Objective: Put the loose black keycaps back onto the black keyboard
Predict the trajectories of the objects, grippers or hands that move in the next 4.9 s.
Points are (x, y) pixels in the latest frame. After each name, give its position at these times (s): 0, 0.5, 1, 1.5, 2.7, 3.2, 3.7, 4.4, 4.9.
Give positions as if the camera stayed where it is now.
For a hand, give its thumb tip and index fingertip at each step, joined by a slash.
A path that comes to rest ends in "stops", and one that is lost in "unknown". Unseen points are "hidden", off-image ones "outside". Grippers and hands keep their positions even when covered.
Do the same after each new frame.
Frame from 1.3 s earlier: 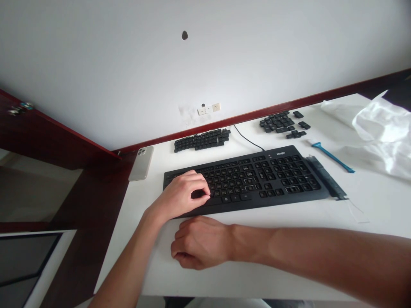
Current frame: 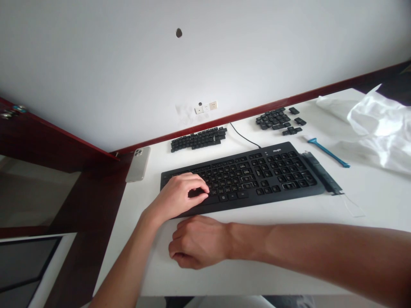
left hand: (206, 193)/(208, 195) (206, 195)/(208, 198) (194, 195)/(205, 201) (195, 193)/(210, 198) (193, 193)/(209, 199) (193, 193)/(210, 197) (197, 194)/(210, 199) (184, 178)/(193, 181) (164, 161)/(170, 163)
right hand: (177, 258)/(183, 258) (176, 258)/(183, 258) (214, 181)/(220, 190) (210, 181)/(210, 187) (215, 185)/(215, 192) (216, 184)/(216, 194) (216, 184)/(216, 194) (211, 189)/(213, 191) (211, 191)/(206, 197)

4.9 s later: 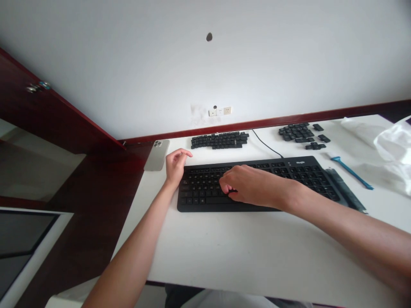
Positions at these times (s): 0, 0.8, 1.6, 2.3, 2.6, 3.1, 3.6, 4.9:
right hand: (235, 191)/(228, 196) (233, 192)/(227, 191) (230, 196)/(230, 202) (232, 191)/(229, 193) (236, 186)/(231, 187) (229, 201)/(224, 203) (227, 207)/(225, 211) (228, 212)/(231, 219)

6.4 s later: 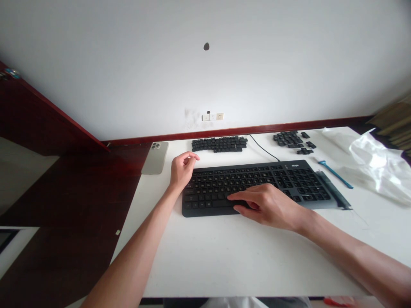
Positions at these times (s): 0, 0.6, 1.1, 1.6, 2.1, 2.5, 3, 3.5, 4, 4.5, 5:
small black keycap: (215, 151) (215, 151) (215, 151) (215, 151) (214, 155) (214, 156) (257, 246) (274, 274) (289, 300) outside (246, 171)
right hand: (237, 207)/(228, 200) (238, 210)/(233, 209) (236, 203)/(242, 207) (224, 154)/(220, 151) (218, 156)/(216, 156) (217, 156)/(214, 158) (250, 175)/(242, 175) outside/(294, 303) (294, 300)/(291, 290) outside/(296, 307) (252, 173)/(249, 173)

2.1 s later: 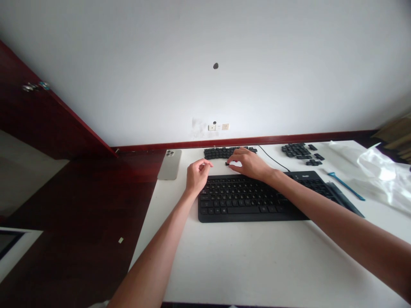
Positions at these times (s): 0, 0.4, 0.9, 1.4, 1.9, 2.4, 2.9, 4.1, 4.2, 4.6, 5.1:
small black keycap: (227, 163) (228, 165) (275, 253) (292, 285) outside outside (260, 179) (244, 190) (244, 191) (246, 191) (251, 189)
right hand: (231, 165)/(228, 164) (230, 164)/(226, 166) (265, 183)/(256, 183) outside outside outside (269, 181)/(265, 181) (249, 190)/(243, 191) (250, 190)/(244, 191) (252, 190)/(245, 191) (256, 191)/(248, 188)

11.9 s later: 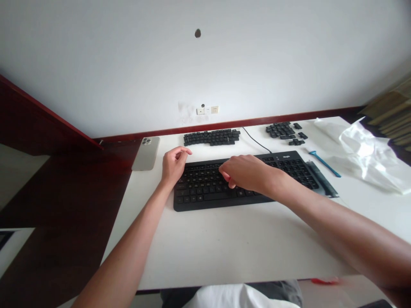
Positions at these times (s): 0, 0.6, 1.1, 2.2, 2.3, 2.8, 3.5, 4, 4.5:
small black keycap: (228, 185) (235, 176) (229, 185) (217, 178) (218, 179) (212, 183) hidden hidden hidden
right hand: (234, 183)/(232, 183) (243, 172)/(241, 178) (235, 182)/(233, 183) (223, 176)/(223, 176) (223, 175)/(224, 175) (215, 183)/(218, 179) (207, 184)/(210, 181) (210, 202)/(192, 204) (219, 149)/(212, 142)

